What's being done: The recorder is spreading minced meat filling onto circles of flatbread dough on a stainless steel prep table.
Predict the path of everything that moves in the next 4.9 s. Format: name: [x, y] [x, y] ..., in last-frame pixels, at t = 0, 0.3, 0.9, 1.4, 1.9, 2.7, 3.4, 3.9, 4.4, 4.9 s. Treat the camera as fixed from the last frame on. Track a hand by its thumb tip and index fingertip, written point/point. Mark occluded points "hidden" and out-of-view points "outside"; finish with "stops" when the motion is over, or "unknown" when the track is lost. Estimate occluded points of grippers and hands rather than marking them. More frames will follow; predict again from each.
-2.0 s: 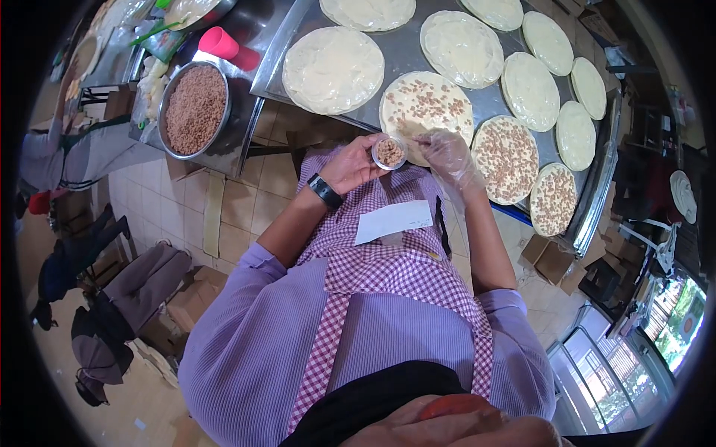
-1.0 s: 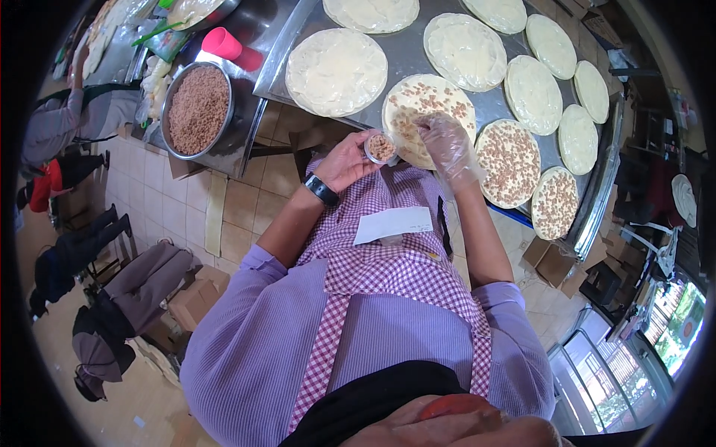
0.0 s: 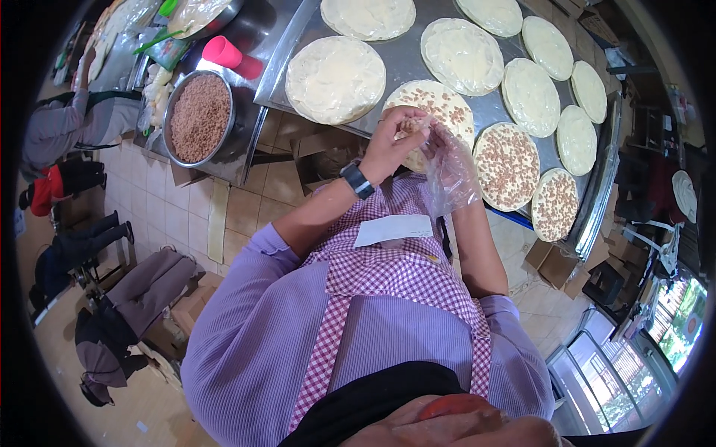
small clear plastic cup of minced meat: [415, 127] [429, 129] [400, 119] [395, 118] [388, 119] [385, 116] [398, 116] [424, 129] [413, 124] [393, 120]
left hand: [422, 134]/[421, 115] [441, 140]/[441, 122] [400, 117]/[402, 105] [383, 113]/[387, 104] [378, 117]/[381, 106] [373, 114]/[377, 103] [393, 114]/[396, 104] [420, 126]/[424, 118] [403, 119]/[410, 112] [383, 114]/[390, 107]
right hand: [438, 127]/[429, 120] [436, 131]/[434, 120] [444, 137]/[440, 129] [430, 139]/[427, 133] [460, 141]/[461, 138] [476, 121]/[477, 120] [458, 106]/[456, 97] [423, 132]/[432, 122] [444, 103]/[440, 96] [445, 83]/[440, 82]

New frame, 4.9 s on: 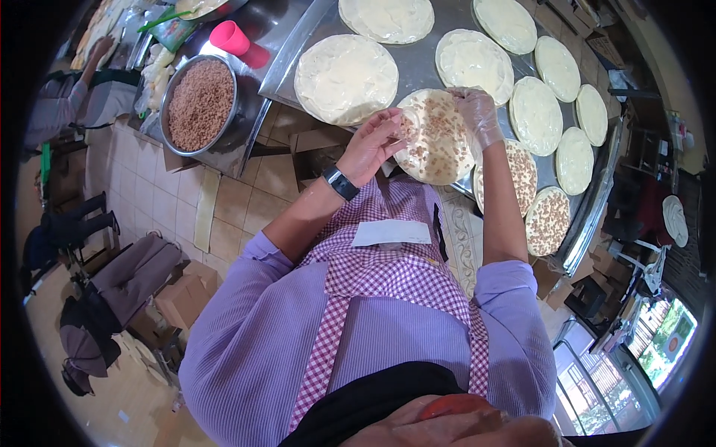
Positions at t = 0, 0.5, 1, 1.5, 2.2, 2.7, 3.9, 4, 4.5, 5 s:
small clear plastic cup of minced meat: [402, 127] [391, 122] [382, 123] [421, 138] [431, 134] [406, 128] [414, 137] [423, 143] [431, 159] [430, 152]
left hand: [393, 121]/[400, 114] [374, 117]/[382, 109] [367, 117]/[376, 110] [413, 131]/[418, 124] [426, 125]/[434, 123] [394, 120]/[402, 116] [401, 129]/[411, 124] [411, 134]/[420, 130] [422, 146]/[433, 145] [423, 137]/[433, 136]
right hand: [455, 94]/[449, 92] [433, 105]/[429, 100] [443, 124]/[447, 124] [430, 142]/[437, 133] [450, 137]/[449, 130] [471, 147]/[469, 142] [483, 154]/[482, 149] [477, 153]/[474, 146] [442, 167]/[437, 158] [444, 155]/[446, 149]

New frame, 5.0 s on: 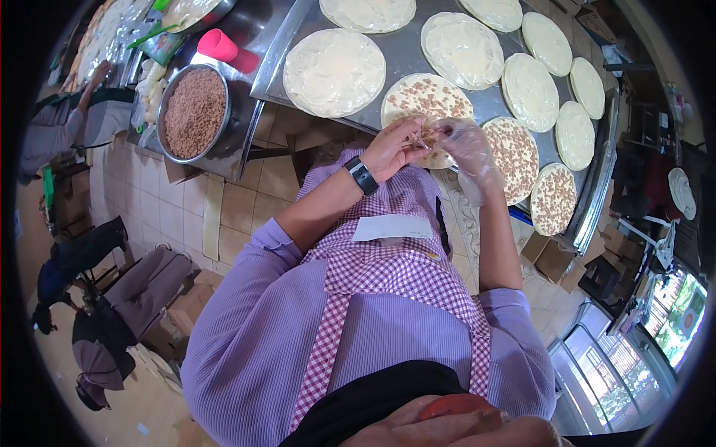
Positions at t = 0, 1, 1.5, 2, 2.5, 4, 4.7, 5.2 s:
small clear plastic cup of minced meat: [424, 136] [397, 169] [392, 160] [384, 155] [387, 137] [378, 157] [375, 151] [375, 150]
left hand: [415, 122]/[425, 120] [385, 151]/[403, 159] [376, 144]/[397, 151] [367, 139]/[390, 145] [371, 128]/[383, 126] [363, 142]/[381, 145] [359, 137]/[380, 138] [360, 138]/[380, 137]
right hand: [438, 138]/[440, 132] [466, 154]/[465, 150] [436, 156]/[436, 150] [426, 144]/[422, 138] [426, 135]/[425, 123] [417, 135]/[414, 129] [401, 128]/[399, 121] [398, 110]/[400, 106]

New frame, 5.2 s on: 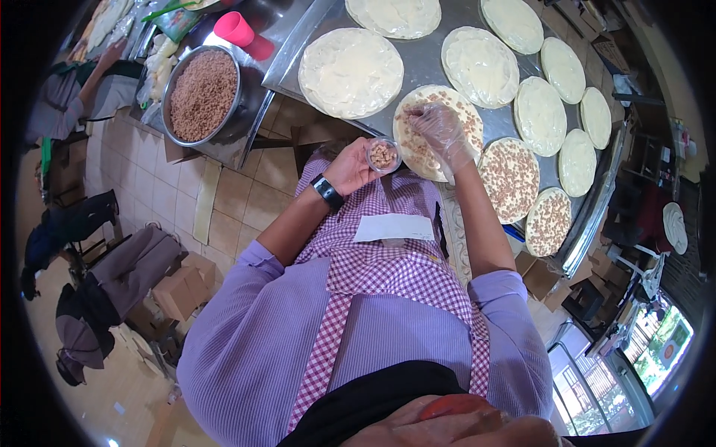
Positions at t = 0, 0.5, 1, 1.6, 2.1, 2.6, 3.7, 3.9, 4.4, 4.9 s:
small clear plastic cup of minced meat: [383, 155] [383, 155] [376, 148] [374, 141] [373, 144] [369, 142] [354, 135] stops
left hand: [369, 142]/[388, 143] [369, 142]/[389, 144] [361, 134]/[382, 138] [359, 127]/[383, 128] [358, 131]/[383, 129] [354, 130]/[379, 129] [335, 124]/[360, 120] stops
right hand: [410, 119]/[412, 114] [424, 100]/[420, 98] [447, 91]/[441, 89] [440, 98]/[446, 99] [426, 94]/[429, 94] [401, 108]/[405, 105] [400, 96]/[406, 96] [398, 96]/[405, 97] [389, 100]/[402, 95] [422, 97]/[430, 99]

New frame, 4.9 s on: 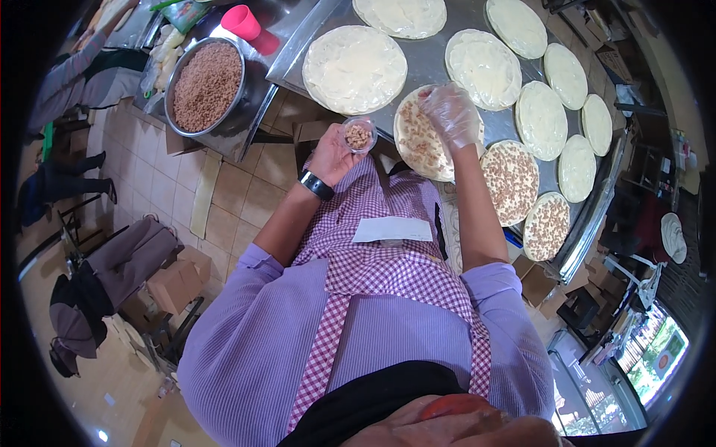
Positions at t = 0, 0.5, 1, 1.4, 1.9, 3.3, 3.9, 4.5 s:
small clear plastic cup of minced meat: [358, 135] [357, 137] [347, 142] [341, 148] [338, 151] [427, 143] [383, 145] [379, 145]
left hand: [339, 122]/[365, 120] [339, 126]/[364, 122] [327, 131]/[352, 125] [320, 138]/[345, 130] [316, 145]/[341, 132] [420, 131]/[431, 133] [367, 136]/[383, 131] [359, 136]/[377, 130]
right hand: [425, 96]/[432, 99] [398, 99]/[410, 94] [396, 100]/[411, 95] [402, 103]/[410, 96] [397, 92]/[400, 89] [455, 133]/[451, 131] [466, 104]/[465, 100] [448, 96]/[448, 96]

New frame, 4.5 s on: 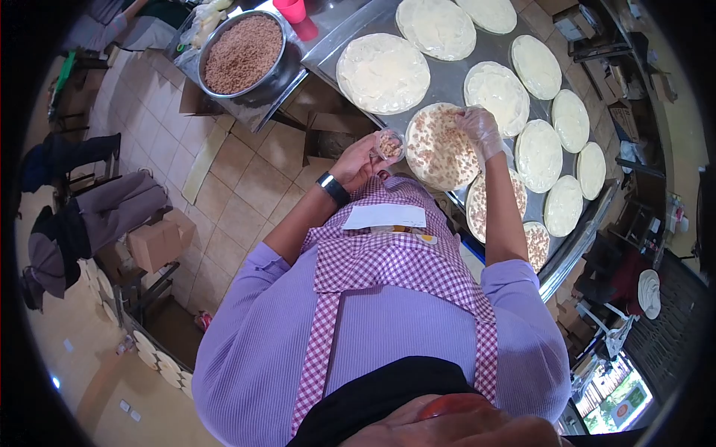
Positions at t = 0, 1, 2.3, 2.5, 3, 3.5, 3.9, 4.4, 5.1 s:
small clear plastic cup of minced meat: [389, 145] [385, 147] [431, 141] [423, 140] [416, 140] [412, 141] [405, 139] [404, 139] [405, 145]
left hand: [374, 134]/[390, 132] [371, 136]/[387, 133] [423, 133]/[430, 127] [413, 133]/[420, 127] [404, 134]/[413, 128] [399, 137]/[407, 131] [390, 135]/[398, 128] [389, 135]/[397, 128] [393, 139]/[402, 133]
right hand: [459, 116]/[459, 117] [457, 123]/[461, 121] [471, 157]/[464, 149] [472, 156]/[470, 148] [485, 156]/[483, 150] [483, 133]/[481, 130] [467, 125]/[465, 121] [439, 137]/[437, 133] [449, 164]/[446, 162]

